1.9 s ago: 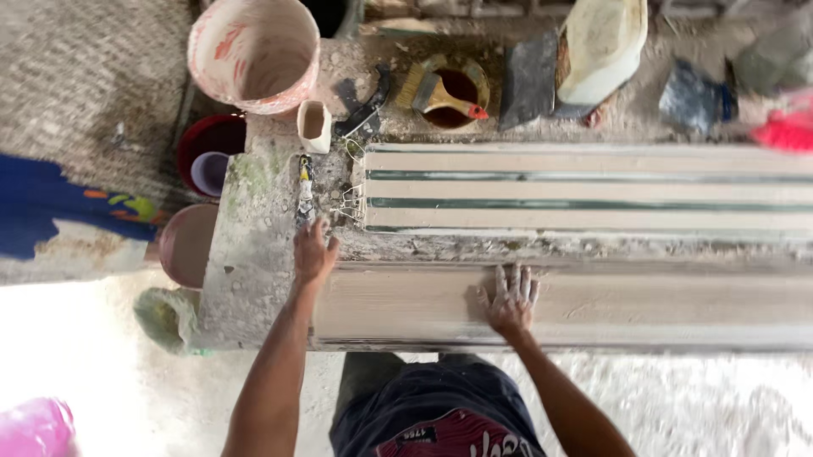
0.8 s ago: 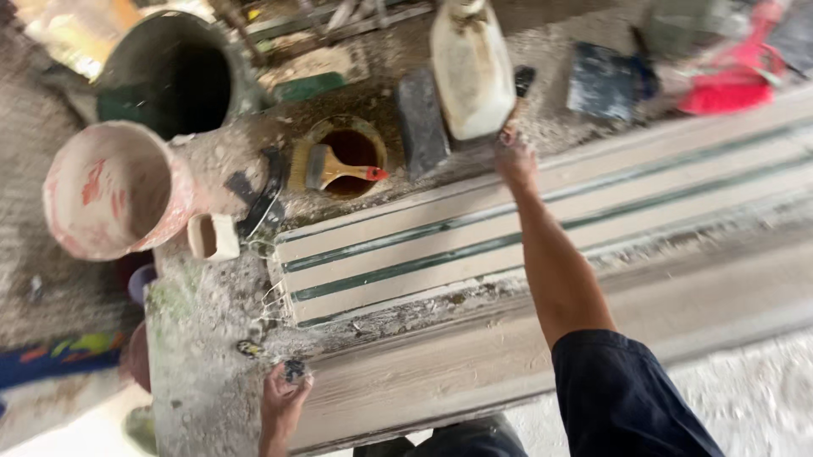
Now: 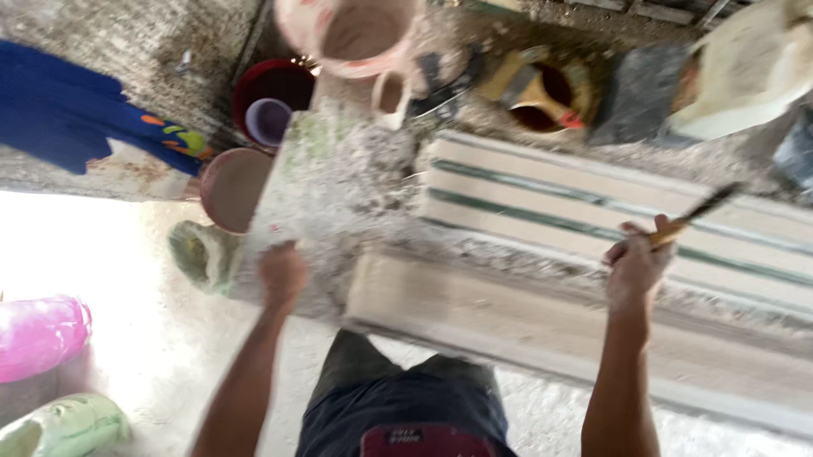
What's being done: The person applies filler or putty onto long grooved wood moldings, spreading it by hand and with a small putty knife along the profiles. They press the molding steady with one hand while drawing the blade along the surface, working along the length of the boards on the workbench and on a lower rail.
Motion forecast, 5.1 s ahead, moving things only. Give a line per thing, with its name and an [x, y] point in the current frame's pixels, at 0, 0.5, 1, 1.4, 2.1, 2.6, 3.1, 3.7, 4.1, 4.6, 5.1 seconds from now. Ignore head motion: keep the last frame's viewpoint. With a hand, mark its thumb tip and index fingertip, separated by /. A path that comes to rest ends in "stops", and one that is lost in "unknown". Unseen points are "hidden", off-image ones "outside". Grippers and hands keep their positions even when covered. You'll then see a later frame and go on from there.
putty knife with yellow and black handle: [334, 271] [313, 273] [305, 273] [305, 267] [308, 273] [285, 283] [296, 268] [293, 268] [297, 265] [285, 290] [300, 293]
scraper with red-tipped wooden handle: [683, 221] [302, 275] [283, 275] [281, 260] [300, 270] [283, 277] [270, 307] [282, 297] [281, 295] [284, 278] [263, 298]
left hand: [298, 251]/[294, 240] [320, 303]/[309, 274] [322, 298]/[312, 273] [321, 304]/[311, 273] [315, 300]/[307, 275] [270, 281]/[289, 278] [291, 251]/[307, 257] [285, 247]/[304, 258] [284, 249]/[303, 256] [278, 301]/[291, 284] [298, 324]/[300, 326]
right hand: [638, 228]/[656, 216] [327, 296]/[338, 279] [315, 275]/[330, 269] [306, 276]/[320, 273] [319, 308]/[329, 280] [321, 281]/[333, 268] [294, 305]/[305, 278] [303, 293]/[314, 279] [297, 297]/[309, 279] [313, 267]/[333, 253] [287, 295]/[302, 288]

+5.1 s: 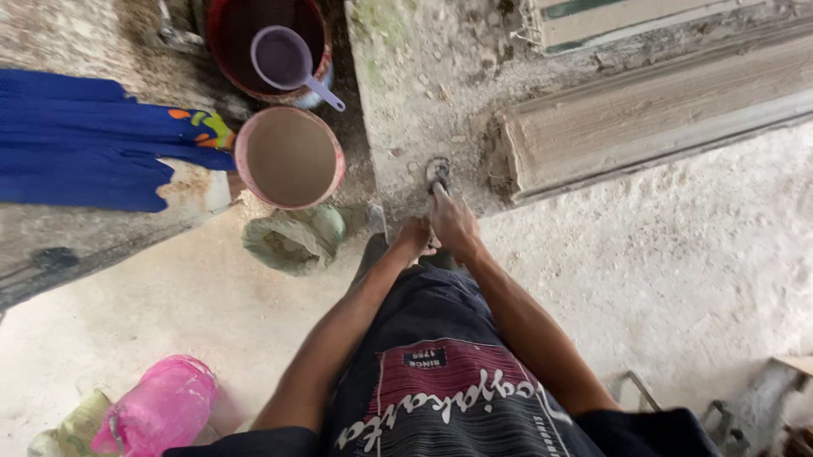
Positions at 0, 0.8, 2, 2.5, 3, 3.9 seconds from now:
putty knife with yellow and black handle: [434, 194] [438, 204] [536, 125] [540, 118] [566, 113] [589, 160]
scraper with red-tipped wooden handle: [441, 197] [453, 221] [665, 18] outside outside hidden
left hand: [443, 225]/[442, 227] [439, 213]/[441, 228] [540, 149]/[520, 155] [556, 134]/[538, 142] [583, 132]/[564, 141] [562, 185]/[544, 178]
right hand: [432, 198]/[435, 187] [444, 199]/[444, 186] [620, 57]/[627, 48] outside [622, 60]/[606, 52] [584, 175]/[577, 160]

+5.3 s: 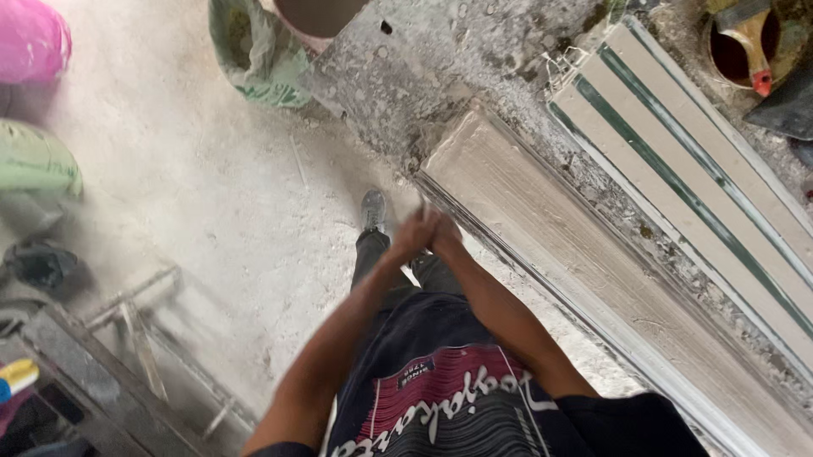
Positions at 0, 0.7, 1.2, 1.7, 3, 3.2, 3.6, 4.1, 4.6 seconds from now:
putty knife with yellow and black handle: [424, 209] [404, 191] [403, 185] [440, 225] [441, 217] [427, 205] [420, 200] [444, 314] [404, 255]
left hand: [441, 207]/[435, 205] [404, 198]/[405, 189] [389, 192]/[390, 184] [387, 181]/[388, 176] [379, 186]/[383, 181] [384, 183]/[386, 177] [413, 159]/[411, 152] [412, 227]/[463, 196] [390, 217]/[450, 188]
right hand: [414, 222]/[417, 207] [419, 213]/[413, 181] [412, 208]/[411, 190] [431, 226]/[436, 203] [431, 209]/[427, 212] [435, 203]/[430, 208] [410, 204]/[409, 199] [459, 299]/[458, 292] [442, 263]/[442, 258]

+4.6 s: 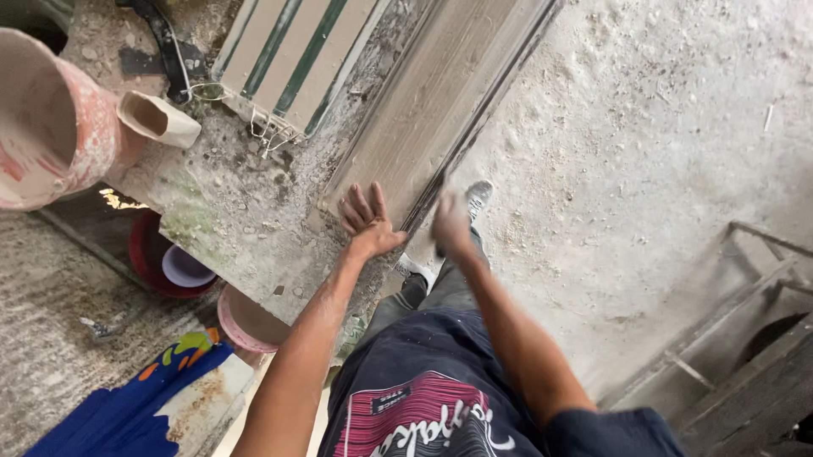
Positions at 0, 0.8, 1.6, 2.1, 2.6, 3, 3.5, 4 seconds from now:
putty knife with yellow and black handle: [442, 222] [455, 203] [466, 184] [499, 132] [557, 86] [482, 156] [534, 83] [555, 39]
left hand: [409, 236]/[371, 181] [404, 214]/[364, 173] [458, 138]/[426, 74] [456, 132]/[428, 69] [456, 124]/[432, 60] [473, 89]/[453, 39] [477, 94]/[456, 49] [469, 97]/[451, 54]
right hand: [444, 182]/[443, 179] [463, 158]/[454, 170] [479, 147]/[469, 145] [501, 117]/[481, 128] [570, 51]/[543, 69] [498, 112]/[480, 131] [535, 56]/[523, 71] [569, 4]/[556, 10]

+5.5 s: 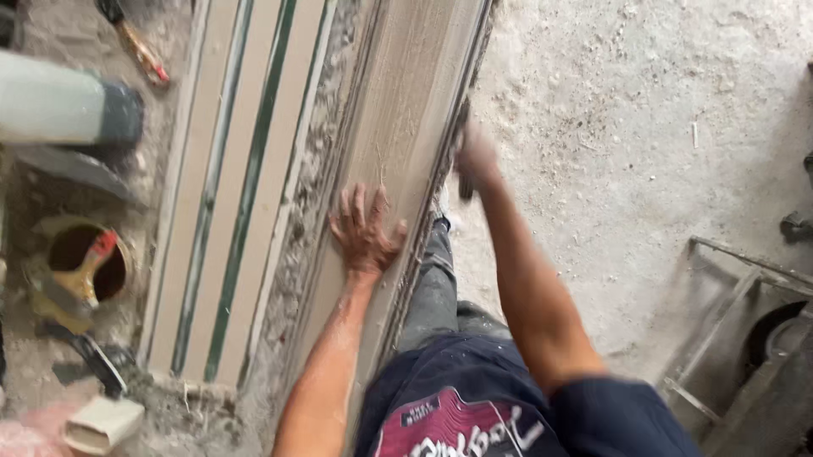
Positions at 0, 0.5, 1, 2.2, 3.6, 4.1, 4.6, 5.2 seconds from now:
putty knife with yellow and black handle: [464, 150] [468, 142] [492, 115] [453, 208] outside outside outside outside
left hand: [403, 225]/[380, 190] [400, 222]/[378, 187] [398, 219]/[375, 185] [426, 145]/[400, 109] outside outside outside outside
right hand: [457, 126]/[451, 129] [474, 123]/[453, 138] [492, 97]/[476, 110] [451, 153]/[450, 158] outside outside outside outside

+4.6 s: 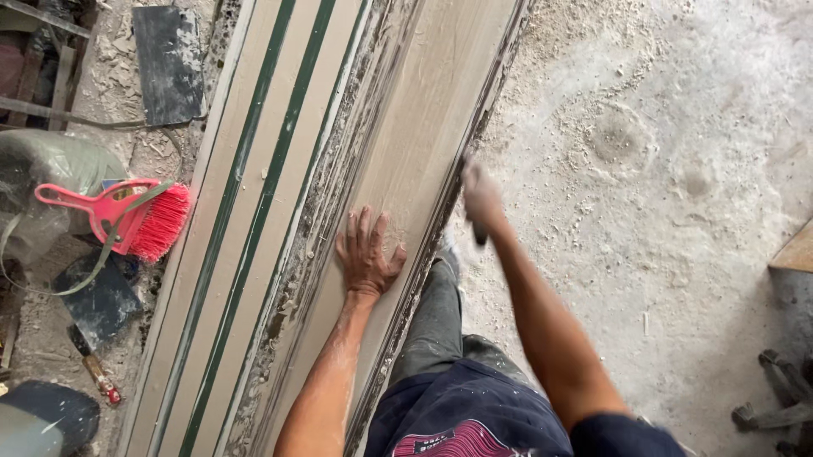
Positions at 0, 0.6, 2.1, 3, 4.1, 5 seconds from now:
putty knife with yellow and black handle: [474, 199] [528, 49] [548, 8] outside outside outside
left hand: [401, 247]/[383, 215] [393, 253]/[375, 222] outside [494, 9]/outside [495, 18]/outside [486, 41]/[472, 8]
right hand: [469, 161]/[463, 166] outside/[515, 4] outside outside outside outside

